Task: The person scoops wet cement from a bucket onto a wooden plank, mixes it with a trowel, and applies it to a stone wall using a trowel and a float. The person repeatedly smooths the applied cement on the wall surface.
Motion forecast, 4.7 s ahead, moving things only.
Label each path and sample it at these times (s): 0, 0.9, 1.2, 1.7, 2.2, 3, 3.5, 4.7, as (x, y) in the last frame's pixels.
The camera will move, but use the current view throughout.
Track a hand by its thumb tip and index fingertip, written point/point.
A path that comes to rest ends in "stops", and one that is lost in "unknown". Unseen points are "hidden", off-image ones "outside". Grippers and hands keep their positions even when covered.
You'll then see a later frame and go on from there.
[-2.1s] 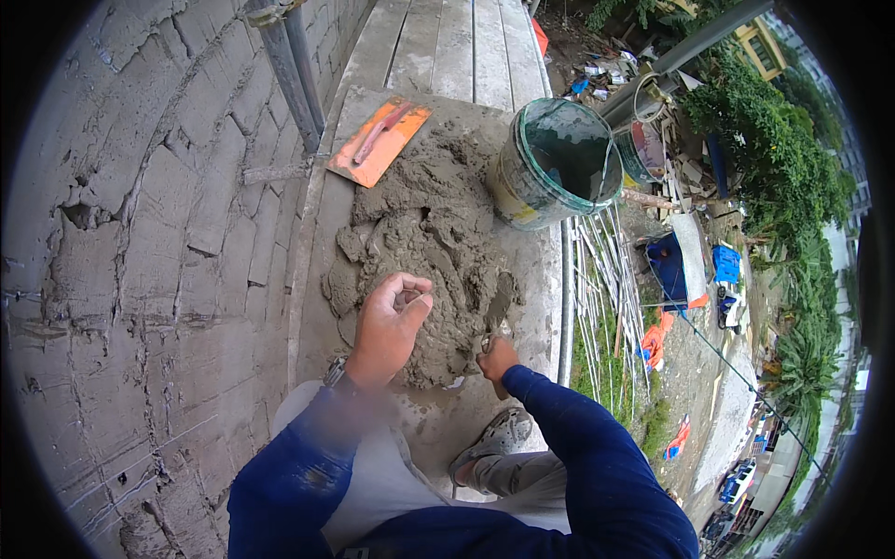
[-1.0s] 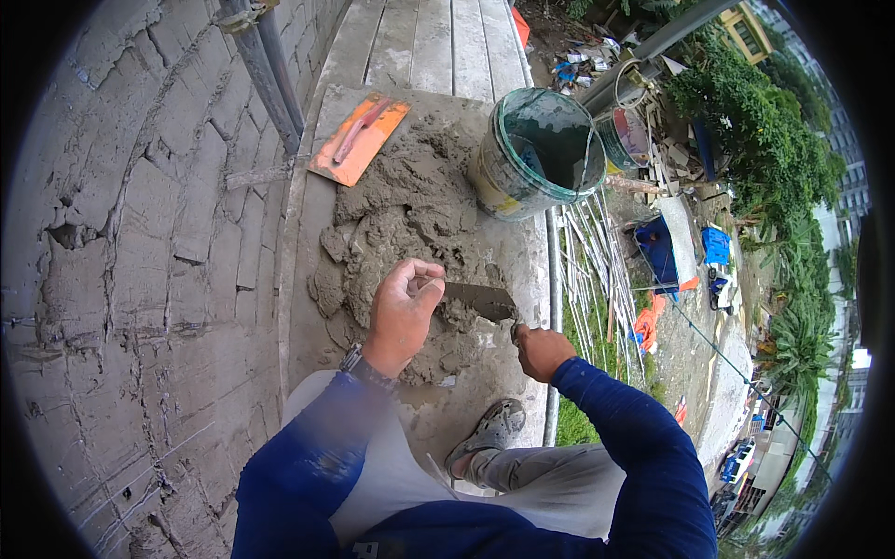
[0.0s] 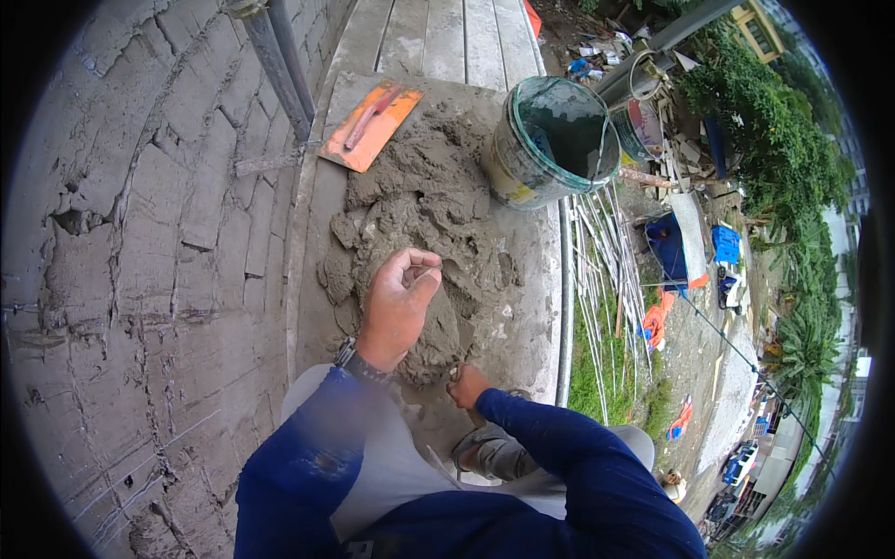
pointed steel trowel with wooden handle: (454, 349) (497, 328) (520, 362) (470, 288) (447, 358) (441, 333) (486, 394) (391, 390)
left hand: (434, 274)/(435, 263) (460, 275)/(461, 266) (481, 283)/(483, 273) (448, 273)/(447, 262) (332, 259)/(335, 247) (359, 280)/(357, 267) (355, 277)/(356, 265) (291, 322)/(291, 308)
right hand: (449, 385)/(457, 378) (499, 376)/(507, 371) (498, 404)/(504, 406) (457, 342)/(467, 335) (497, 392)/(501, 381) (470, 330)/(481, 341) (521, 389)/(529, 379) (426, 412)/(435, 409)

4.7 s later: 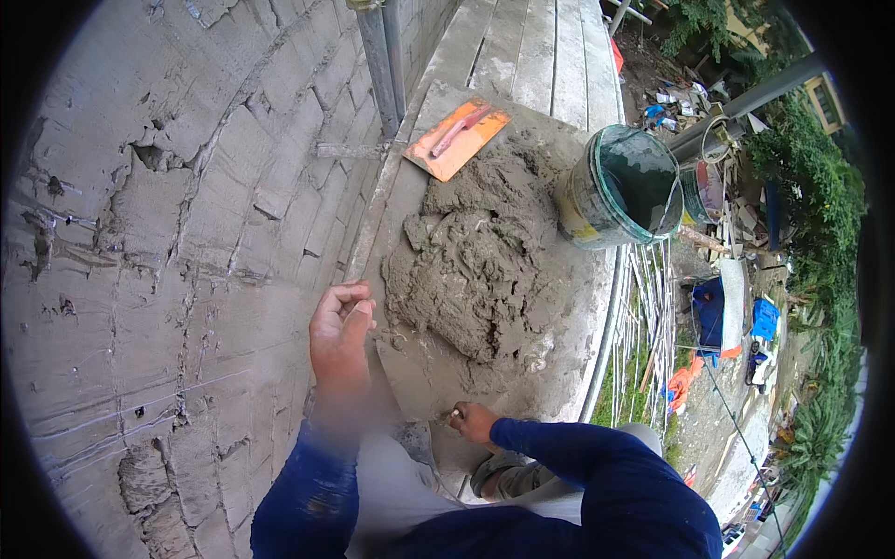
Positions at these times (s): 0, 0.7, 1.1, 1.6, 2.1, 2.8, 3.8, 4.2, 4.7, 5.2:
pointed steel trowel with wooden handle: (420, 391) (444, 285) (530, 278) (503, 350) (504, 310) (503, 329) (540, 248) (528, 323) (523, 298) (549, 261)
left hand: (358, 305)/(360, 292) (360, 308)/(359, 296) (431, 256)/(431, 246) (384, 264)/(387, 251) (403, 264)/(405, 253) (395, 270)/(397, 259) (415, 268)/(418, 257) (413, 270)/(416, 260) (417, 279)/(421, 268) unknown
right hand: (447, 418)/(456, 418) (449, 317)/(444, 328) (541, 343)/(553, 344) (526, 384)/(527, 376) (502, 353)/(508, 347) (501, 372)/(504, 367) (582, 295)/(582, 289) (556, 363)/(556, 355) (515, 347)/(520, 351) (563, 317)/(569, 317)

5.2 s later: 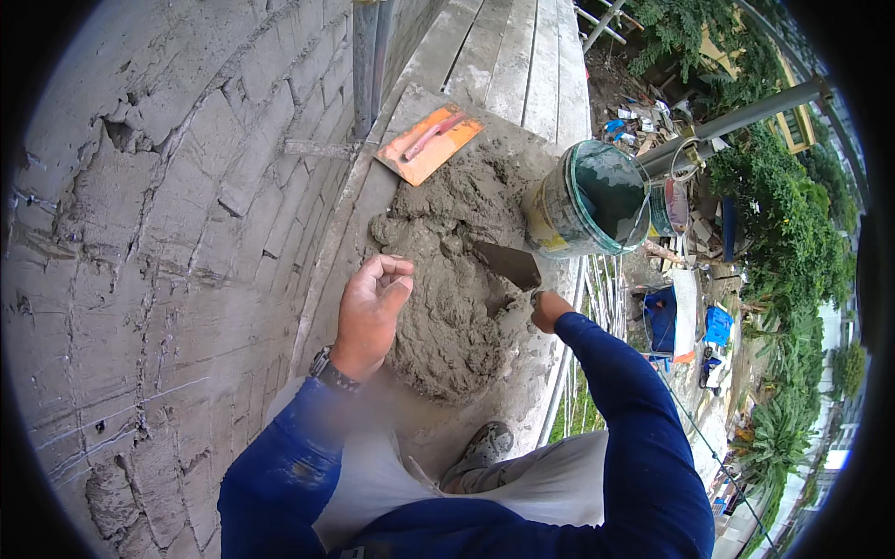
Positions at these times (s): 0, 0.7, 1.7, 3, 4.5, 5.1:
pointed steel trowel with wooden handle: (516, 270) (530, 322) hidden (463, 285) (459, 287) (485, 286)
blue-green sponge: hidden (596, 195) (604, 194) (559, 202) (493, 312) (617, 178)
right hand: (530, 324)/(536, 324) (508, 353)/(511, 365) (603, 206)/(606, 203) (567, 207)/(560, 204) (505, 288)/(497, 299) (599, 180)/(614, 184)

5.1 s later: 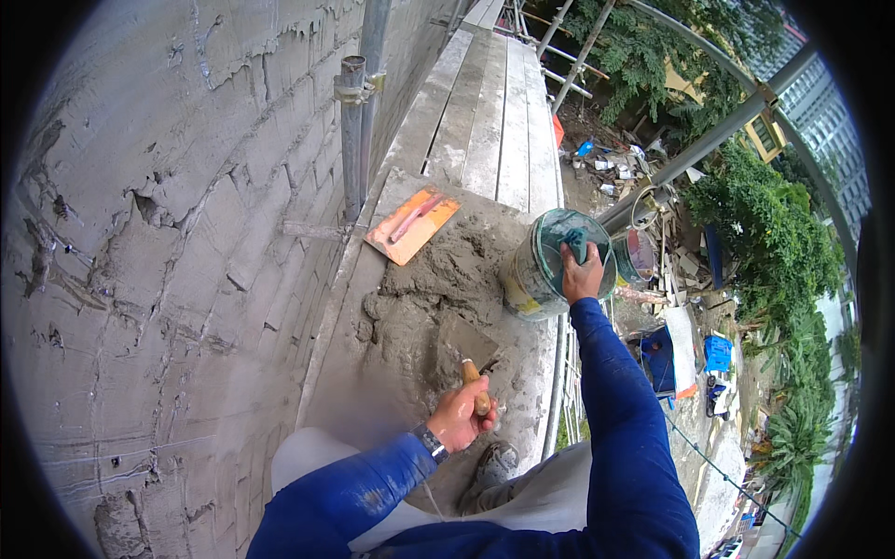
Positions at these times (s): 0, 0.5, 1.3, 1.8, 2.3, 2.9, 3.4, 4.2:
pointed steel trowel with wooden handle: (467, 351) (494, 342) (492, 395) (500, 439) (488, 368) (511, 382) (501, 409) (383, 455)
left hand: (484, 379)/(485, 390) (523, 401)/(517, 400) (547, 437)/(540, 426) (578, 459)/(573, 451) (565, 443)/(562, 434) (536, 414)/(535, 409) (415, 293)/(415, 289) (372, 300)/(375, 294)
right hand: (564, 247)/(579, 247) (509, 364)/(500, 381) (489, 428)/(491, 421) (478, 476)/(480, 469) (500, 413)/(503, 408) (550, 407)/(549, 402) (524, 440)/(525, 433) (397, 461)/(403, 462)

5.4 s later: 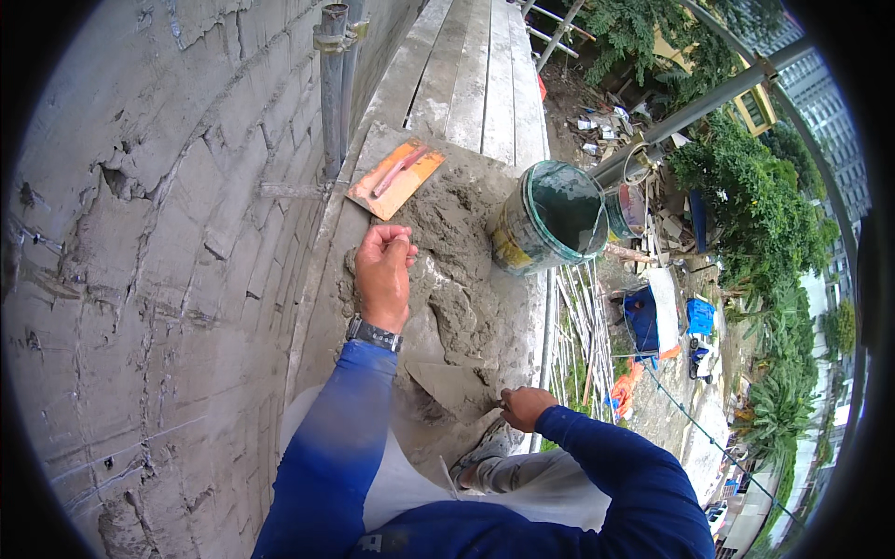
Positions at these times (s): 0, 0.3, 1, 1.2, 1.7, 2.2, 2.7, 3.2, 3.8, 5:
pointed steel trowel with wooden handle: (464, 391) (546, 353) (447, 286) (422, 335) (458, 287) (499, 321) (488, 337) (482, 366) (490, 357) (502, 330)
orange plastering float: (396, 177) (396, 177) (396, 177) (396, 177) (396, 177) (396, 177) (396, 177) (394, 174) (402, 185) (382, 287)
left hand: (401, 236)/(403, 231) (386, 245)/(388, 240) (378, 240)/(380, 235) (381, 242)/(383, 236) (387, 240)/(389, 235) (396, 242)/(397, 237) (372, 216)/(373, 214) (390, 195)/(378, 192) (400, 206)/(384, 205) (381, 272)/(370, 268)
right hand: (508, 412)/(514, 405) (546, 395)/(551, 393) (502, 320)/(499, 313) (459, 360)/(458, 352) (500, 325)/(494, 319) (542, 347)/(537, 341) (516, 374)/(516, 366) (495, 404)/(495, 398) (501, 399)/(505, 391) (494, 371)/(499, 367)

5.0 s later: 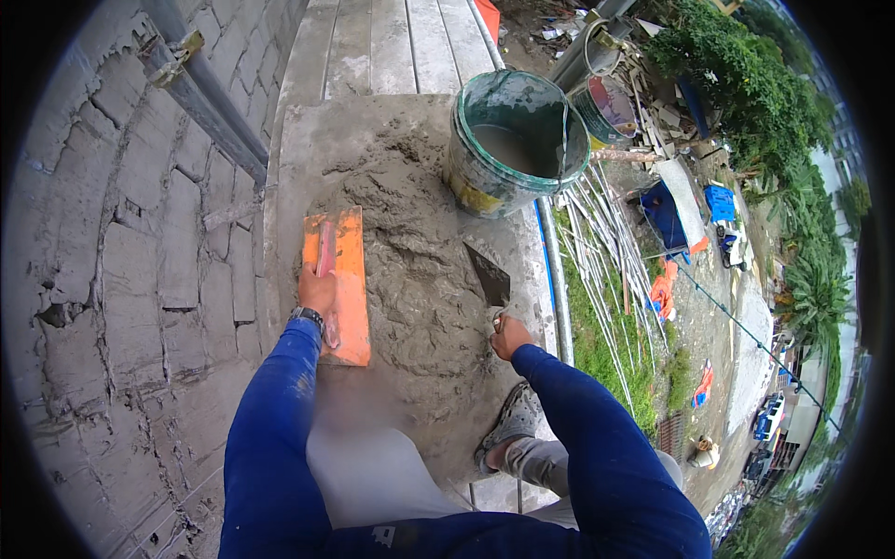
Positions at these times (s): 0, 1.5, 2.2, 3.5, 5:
pointed steel trowel with wooden handle: (492, 285) (439, 287) (449, 317) (481, 388) (535, 309)
orange plastering float: (336, 286) (253, 232) (271, 242) (313, 233) (382, 273)
left hand: (329, 271)/(319, 269) (228, 241)/(228, 228) (244, 240)/(260, 222) (284, 240)/(308, 235) (386, 273)/(409, 272)
right hand: (494, 336)/(500, 328) (466, 325)/(470, 318) (475, 363)/(478, 354) (506, 409)/(510, 406) (535, 417)/(541, 405)

